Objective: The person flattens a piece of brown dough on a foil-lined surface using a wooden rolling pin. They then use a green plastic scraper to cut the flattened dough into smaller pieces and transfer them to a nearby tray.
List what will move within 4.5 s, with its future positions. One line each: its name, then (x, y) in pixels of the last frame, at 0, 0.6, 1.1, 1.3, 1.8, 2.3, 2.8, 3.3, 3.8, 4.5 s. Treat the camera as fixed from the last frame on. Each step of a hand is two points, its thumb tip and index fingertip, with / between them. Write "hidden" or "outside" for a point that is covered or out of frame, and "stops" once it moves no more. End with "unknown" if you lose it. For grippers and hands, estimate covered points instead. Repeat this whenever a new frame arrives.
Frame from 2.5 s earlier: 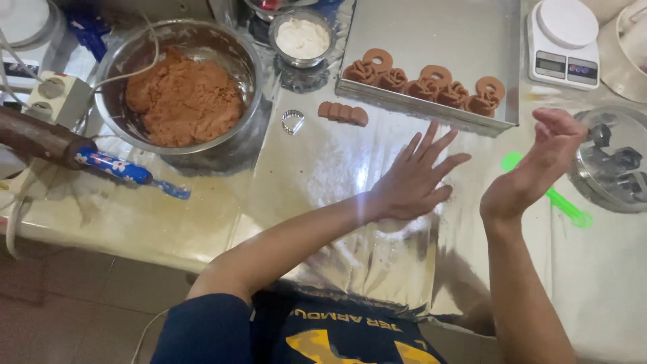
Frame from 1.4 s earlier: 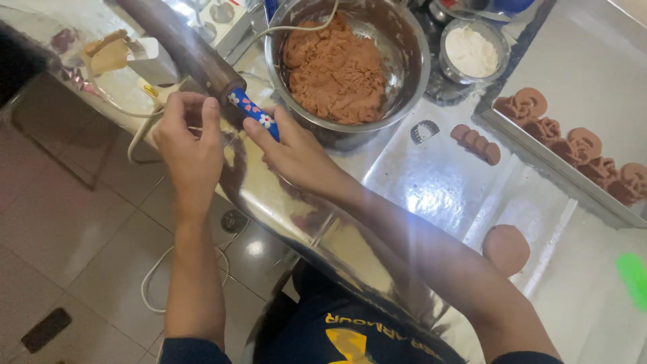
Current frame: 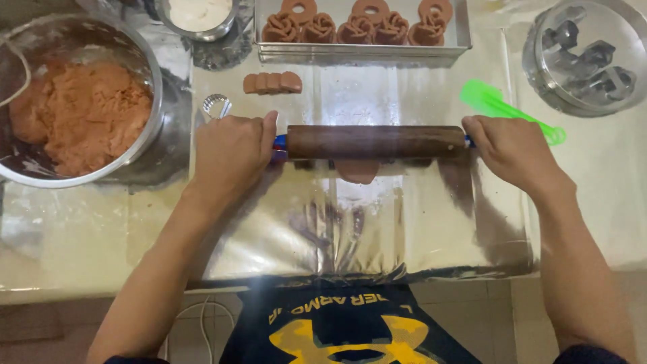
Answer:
wooden rolling pin with blue handles: (375, 142) (364, 136) (365, 151) (363, 164) (362, 144) (360, 143) (354, 184) (357, 133) (354, 160) (353, 147)
left hand: (273, 115)/(249, 146) (257, 102)/(247, 130) (256, 129)/(250, 102) (250, 146)/(252, 112) (253, 120)/(257, 80) (252, 118)/(254, 66) (253, 146)/(247, 116) (241, 94)/(259, 38) (241, 137)/(249, 85) (245, 123)/(254, 67)
right hand: (468, 122)/(483, 148) (461, 117)/(457, 122) (448, 138)/(444, 103) (457, 151)/(451, 117) (460, 118)/(454, 89) (460, 129)/(458, 82) (456, 170)/(463, 130) (448, 109)/(456, 63) (450, 142)/(457, 98) (446, 117)/(448, 80)

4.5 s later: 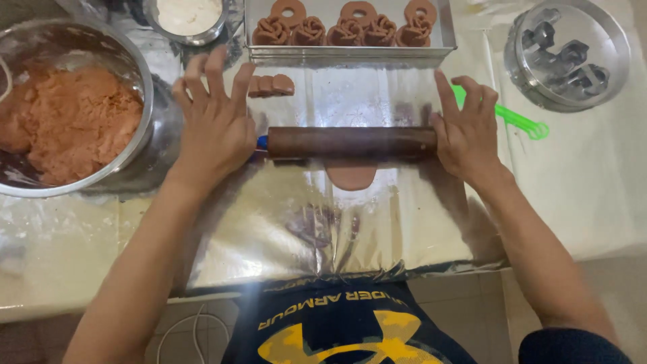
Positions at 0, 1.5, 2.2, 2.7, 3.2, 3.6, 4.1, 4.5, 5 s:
wooden rolling pin with blue handles: (352, 143) (348, 144) (348, 152) (349, 178) (346, 128) (344, 154) (342, 189) (341, 140) (342, 147)
left hand: (241, 124)/(250, 67) (233, 125)/(241, 75) (230, 129)/(237, 83) (249, 145)/(241, 112) (239, 94)/(254, 35) (227, 123)/(246, 74) (245, 148)/(238, 116) (223, 119)/(235, 66) (248, 114)/(244, 78)
right hand: (438, 113)/(439, 77) (432, 115)/(438, 76) (434, 132)/(436, 95) (440, 172)/(439, 133) (440, 112)/(433, 86) (444, 154)/(435, 121) (440, 181)/(435, 153) (433, 109)/(419, 86) (441, 123)/(416, 94)

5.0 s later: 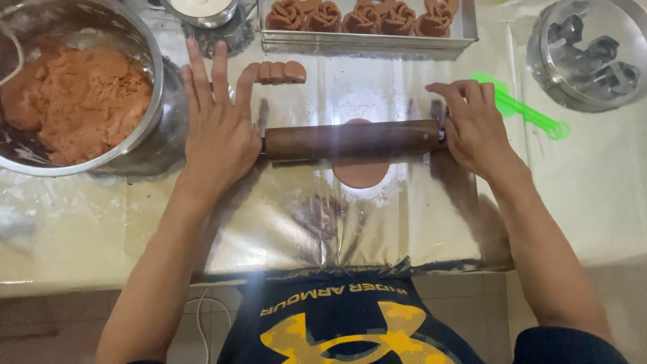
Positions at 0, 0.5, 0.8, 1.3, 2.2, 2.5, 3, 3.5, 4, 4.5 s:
wooden rolling pin with blue handles: (353, 140) (355, 171) (356, 177) (359, 117) (353, 160) (351, 179) (351, 121) (352, 141) (357, 167) (358, 169)
left hand: (258, 103)/(255, 64) (255, 135)/(251, 103) (254, 144)/(250, 109) (240, 82)/(244, 60) (242, 122)/(251, 90) (241, 155)/(246, 119) (245, 93)/(236, 68) (253, 127)/(245, 105) (254, 147)/(246, 121) (253, 137)/(241, 115)
right hand: (456, 120)/(432, 88) (466, 156)/(448, 120) (463, 170)/(447, 138) (468, 112)/(442, 96) (462, 165)/(448, 127) (455, 184)/(447, 148) (449, 96)/(425, 78) (458, 124)/(432, 101) (463, 152)/(436, 135) (465, 162)/(441, 143)

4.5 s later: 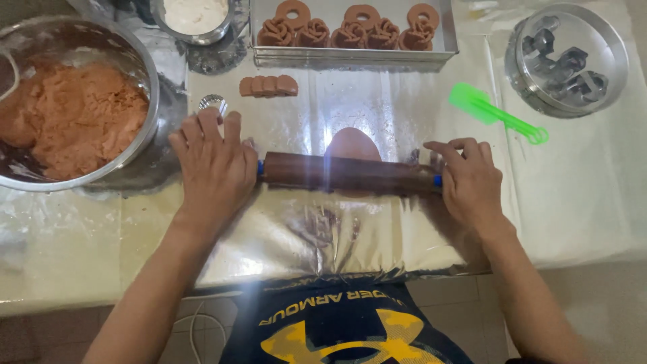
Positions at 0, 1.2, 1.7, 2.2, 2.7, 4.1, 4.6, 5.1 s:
wooden rolling pin with blue handles: (350, 174) (348, 172) (347, 202) (347, 131) (347, 151) (416, 70) (415, 71) (423, 68)
flat round piece of brown dough: (352, 161) (352, 161) (352, 161) (352, 161) (352, 161) (355, 167) (356, 167) (363, 174)
left hand: (246, 145)/(234, 123) (242, 146)/(229, 124) (247, 185)/(239, 176) (251, 106)/(241, 92) (245, 135)/(239, 119) (344, 137)/(355, 122) (342, 150)/(351, 135) (344, 157)/(341, 167)
right hand: (452, 165)/(428, 147) (444, 164)/(440, 126) (444, 182)/(438, 152) (436, 114)/(425, 94) (436, 133)/(439, 140) (485, 108)/(485, 143) (484, 109)/(484, 144) (494, 103)/(506, 142)

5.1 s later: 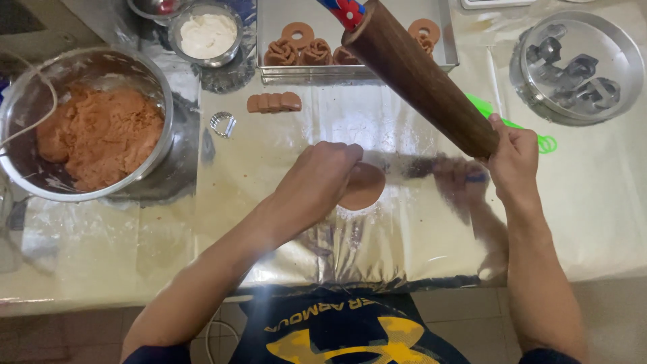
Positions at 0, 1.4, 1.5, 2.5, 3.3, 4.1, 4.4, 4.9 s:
wooden rolling pin with blue handles: (422, 82) (392, 152) (382, 159) (362, 151) (363, 193) (360, 143) (359, 144) (360, 182)
flat round piece of brown dough: (360, 186) (364, 174) stops
left hand: (342, 171)/(338, 179) (207, 122)/(206, 106) (228, 118)/(228, 111) (256, 131)/(268, 112) (257, 178)/(254, 165) (248, 112)/(249, 91) (252, 111)/(256, 82) (256, 158)/(253, 131)
right hand: (494, 114)/(508, 153) (481, 129)/(507, 164) (471, 131)/(493, 169) (451, 131)/(432, 107) (452, 183)/(445, 151) (451, 123)/(441, 94) (451, 128)/(439, 95) (447, 173)/(448, 139)

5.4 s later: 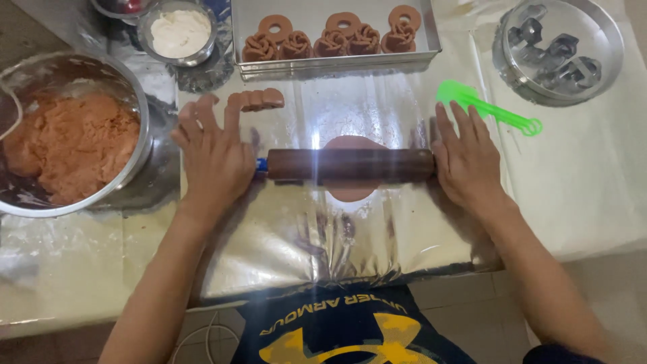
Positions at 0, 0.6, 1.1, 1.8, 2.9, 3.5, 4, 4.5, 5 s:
wooden rolling pin with blue handles: (351, 165) (349, 140) (349, 178) (342, 138) (351, 172) (347, 138) (348, 181) (347, 180) (347, 142)
left hand: (240, 139)/(235, 104) (232, 126)/(243, 88) (241, 165)/(235, 133) (229, 126)/(235, 86) (239, 162)/(239, 124) (237, 119)/(238, 85) (241, 159)/(234, 132) (237, 165)/(237, 132) (234, 123)/(240, 84)
right hand: (433, 140)/(434, 105) (438, 114)/(429, 82) (441, 167)/(434, 139) (425, 100)/(424, 99) (443, 150)/(437, 121) (443, 118)/(434, 113) (447, 172)/(438, 159) (445, 166)/(442, 165) (436, 116)/(430, 104)

